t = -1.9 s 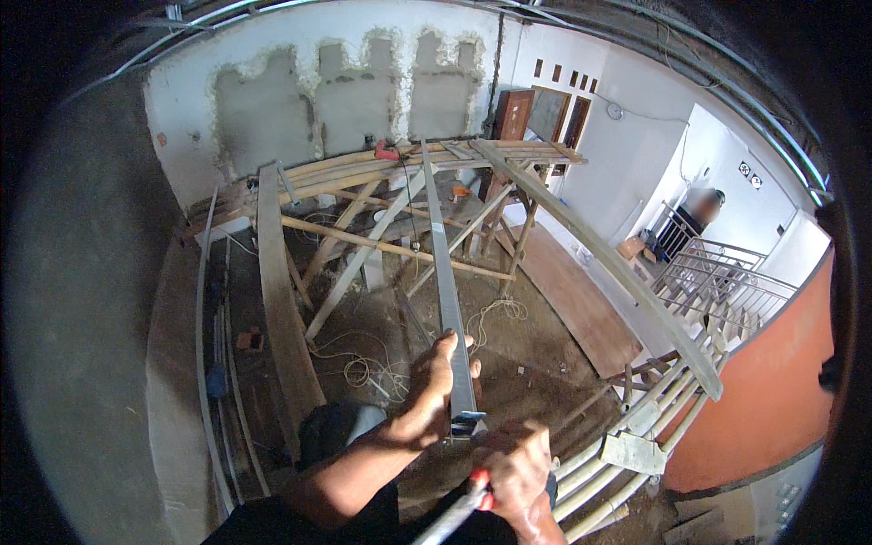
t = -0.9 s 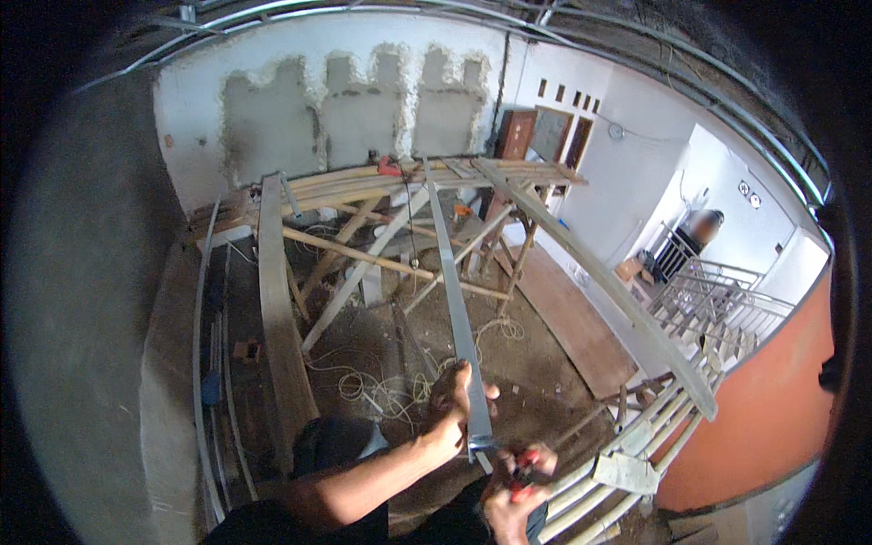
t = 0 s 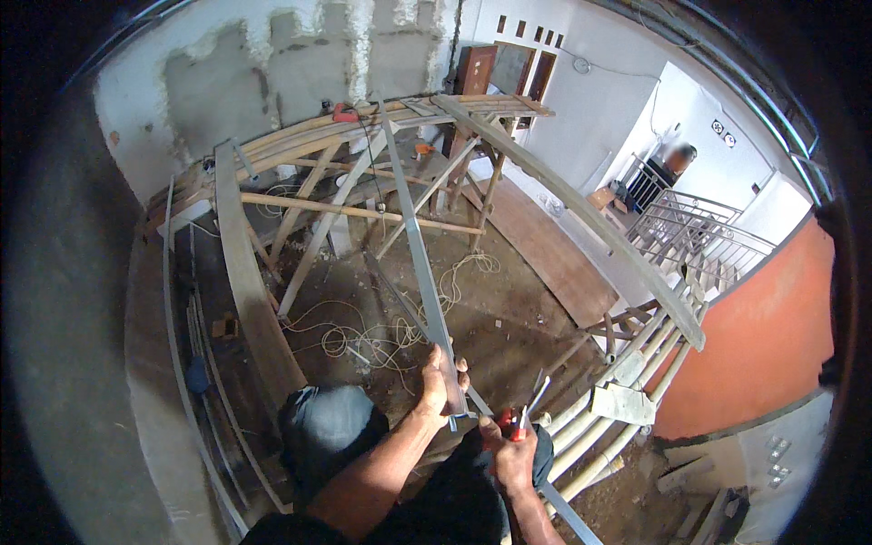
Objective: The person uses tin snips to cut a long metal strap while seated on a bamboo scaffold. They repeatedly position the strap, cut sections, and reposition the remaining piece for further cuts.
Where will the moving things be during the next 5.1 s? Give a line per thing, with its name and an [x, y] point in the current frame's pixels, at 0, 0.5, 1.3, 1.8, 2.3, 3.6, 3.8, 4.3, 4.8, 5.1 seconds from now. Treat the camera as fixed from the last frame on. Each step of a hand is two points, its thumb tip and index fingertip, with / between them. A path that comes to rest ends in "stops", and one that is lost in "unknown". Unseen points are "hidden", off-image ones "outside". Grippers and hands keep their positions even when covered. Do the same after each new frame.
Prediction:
long galvanized metal channel: [422, 266] [412, 234] [401, 231] [330, 244] [295, 251] [334, 196] [321, 207] [397, 126] [429, 84] [362, 95]
red-handled tin snips: [520, 416] [472, 418] [503, 389] [501, 351] [379, 307] [335, 268] [325, 242] [401, 156] [533, 182] [545, 221]
left hand: [433, 343]/[451, 341] [429, 340]/[446, 341] [408, 339]/[422, 355] [312, 355]/[320, 367] [240, 469]/[241, 470] [380, 319]/[374, 310] [396, 320]/[392, 311] [415, 318]/[413, 309] [430, 298]/[434, 288] [346, 190]/[357, 190]
right hand: [479, 426]/[491, 423] [472, 438]/[475, 419] [482, 416]/[479, 421] [477, 377]/[478, 362] [356, 315]/[357, 319] [309, 262]/[317, 280] [304, 249]/[310, 250] [384, 173]/[399, 178] [512, 195]/[525, 187] [530, 244]/[528, 249]

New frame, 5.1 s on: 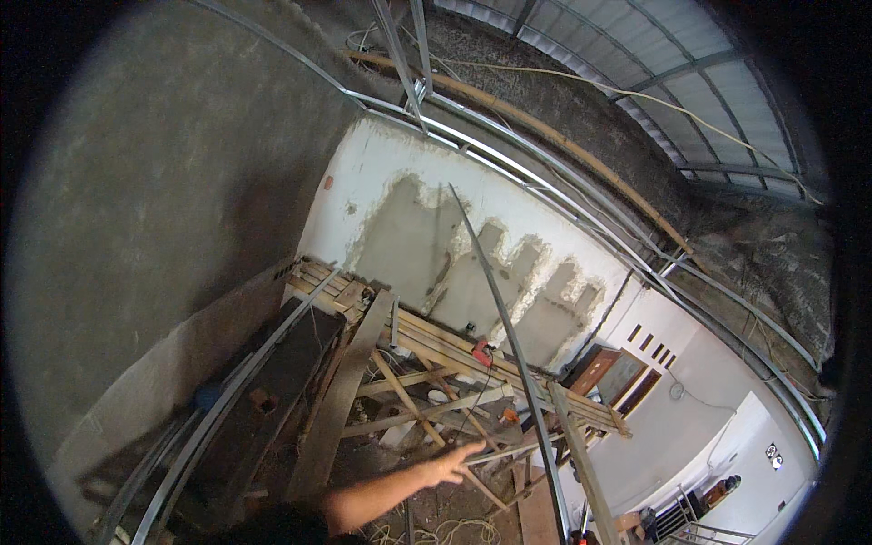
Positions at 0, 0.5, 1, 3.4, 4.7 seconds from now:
long galvanized metal channel: [527, 381] [459, 415] [536, 510] [484, 535] [598, 318]
red-handled tin snips: [580, 534] outside outside [655, 512] [703, 342]
left hand: [481, 448]/[477, 445] [438, 352]/[443, 359] [412, 390]/[422, 391] [286, 512]/[285, 511] [333, 259]/[352, 283]
right hand: [560, 544]/outside outside outside [645, 499]/[641, 502] [695, 336]/[686, 341]

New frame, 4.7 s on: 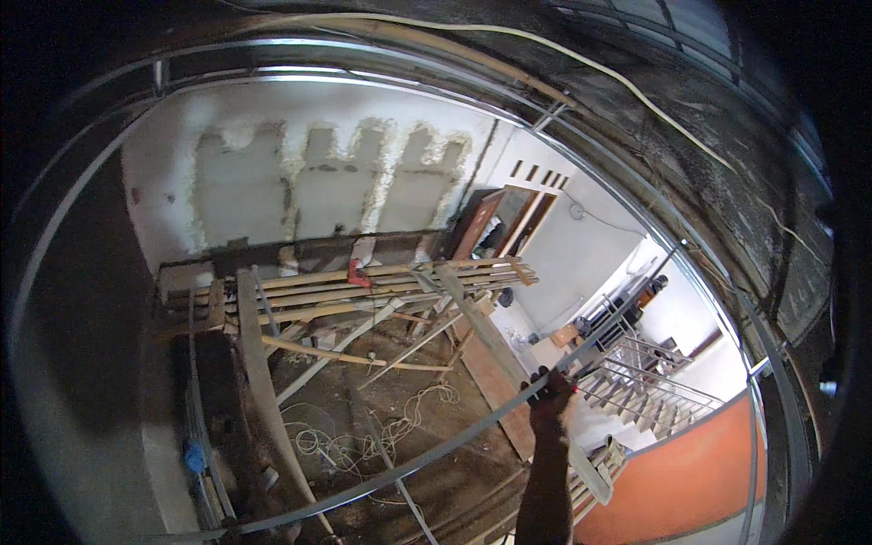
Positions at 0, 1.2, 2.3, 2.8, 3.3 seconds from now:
long galvanized metal channel: [429, 456] [283, 195] [403, 204] [406, 197] [401, 134]
red-handled tin snips: [572, 383] hidden [579, 207] [585, 197] [595, 195]
left hand: [232, 525]/[250, 518] [146, 204]/[161, 186] unknown
right hand: [563, 378]/[554, 372] [584, 235]/[565, 235] [568, 181]/[551, 186] [583, 169]/[566, 172] [590, 170]/[578, 174]

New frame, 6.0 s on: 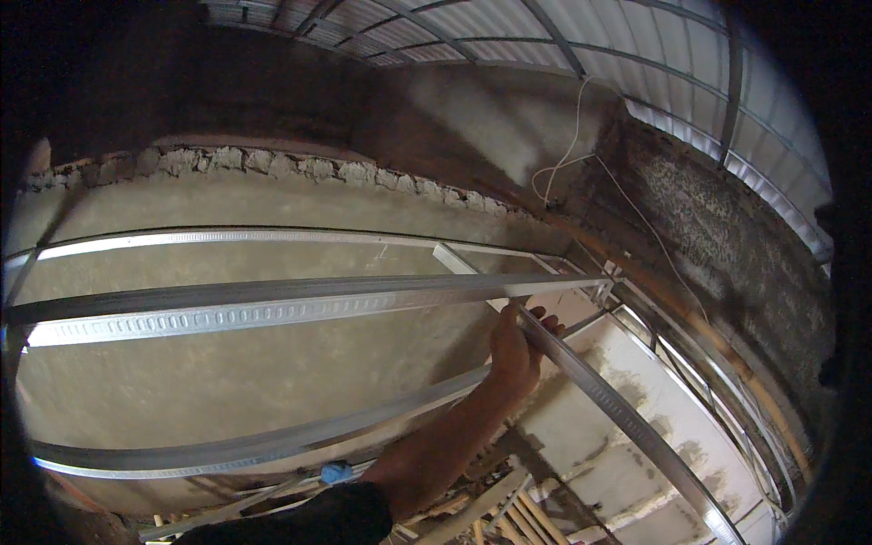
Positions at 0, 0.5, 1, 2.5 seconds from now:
long galvanized metal channel: [654, 447] [656, 447] [675, 467] outside
left hand: [509, 302]/[531, 305] [507, 300]/[530, 304] [505, 295]/[526, 304] [436, 310]/[438, 300]

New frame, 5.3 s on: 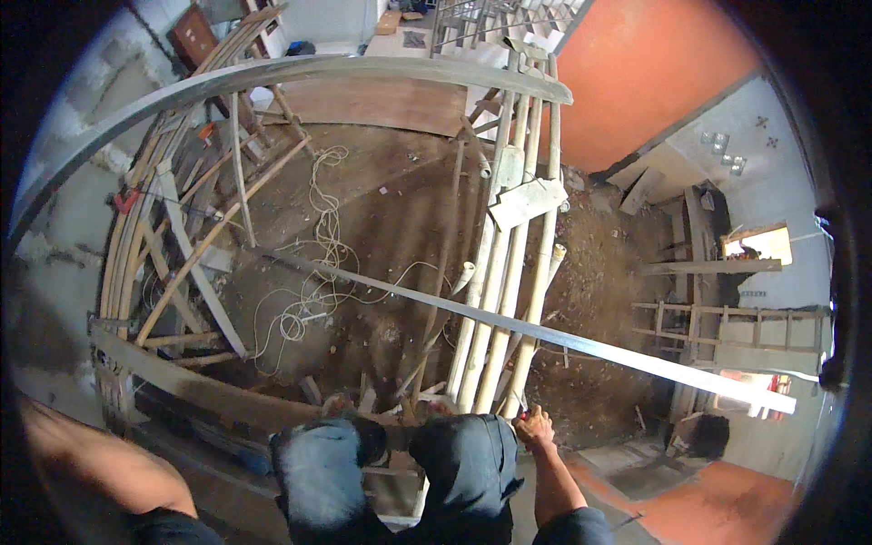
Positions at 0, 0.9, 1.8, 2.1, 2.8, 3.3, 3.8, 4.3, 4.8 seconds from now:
long galvanized metal channel: hidden hidden [521, 326] [510, 323] [500, 310] [498, 325] [491, 327] stops
red-handled tin snips: [525, 411] [469, 362] hidden hidden hidden hidden hidden hidden hidden
green pencil: hidden hidden hidden hidden hidden [555, 466] [544, 473] [540, 472] [537, 471]
right hand: [517, 418]/[532, 410] [466, 371]/[481, 357] [478, 449]/[476, 439] [510, 470]/[517, 458] outside [546, 452]/[556, 451] [539, 458]/[544, 456] [534, 454]/[538, 454] [530, 453]/[536, 451]

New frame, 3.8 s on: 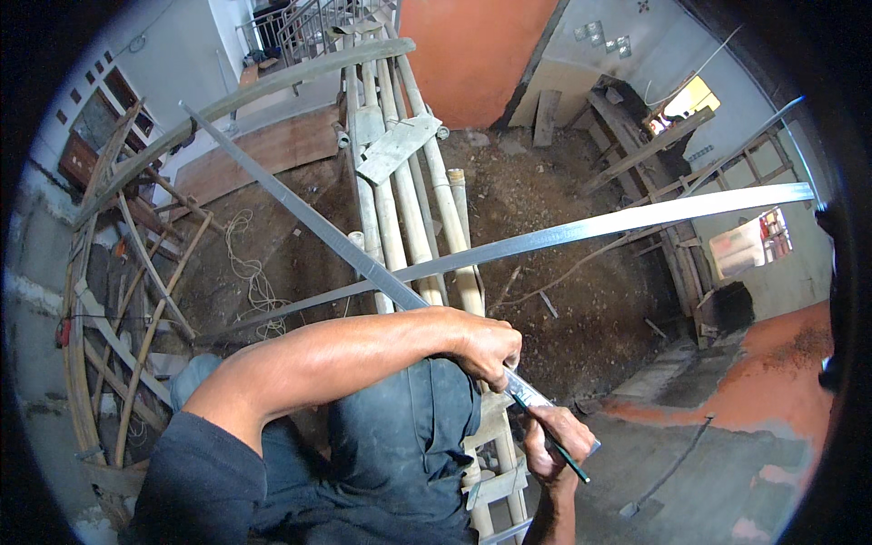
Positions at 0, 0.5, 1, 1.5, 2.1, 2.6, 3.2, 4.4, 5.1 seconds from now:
long galvanized metal channel: [365, 266] [362, 267] [357, 266] [355, 266] [355, 267] [353, 265] [311, 222] [160, 271] [224, 405]
green pencil: [550, 437] [543, 440] [538, 439] [536, 433] [534, 431] [532, 431] hidden hidden hidden
left hand: [494, 391]/[494, 379] [492, 394]/[490, 380] [488, 394]/[486, 379] [485, 390]/[486, 378] [481, 387]/[482, 376] [481, 386]/[482, 374] [485, 377]/[482, 360] [417, 326]/[407, 317] [370, 377]/[371, 377]
right hand: [531, 418]/[536, 412] [519, 416]/[526, 414] [513, 417]/[520, 411] [510, 410]/[518, 407] [508, 408]/[516, 405] [506, 407]/[514, 405] [514, 406]/[517, 396] [452, 310]/[460, 315] [420, 340]/[435, 351]

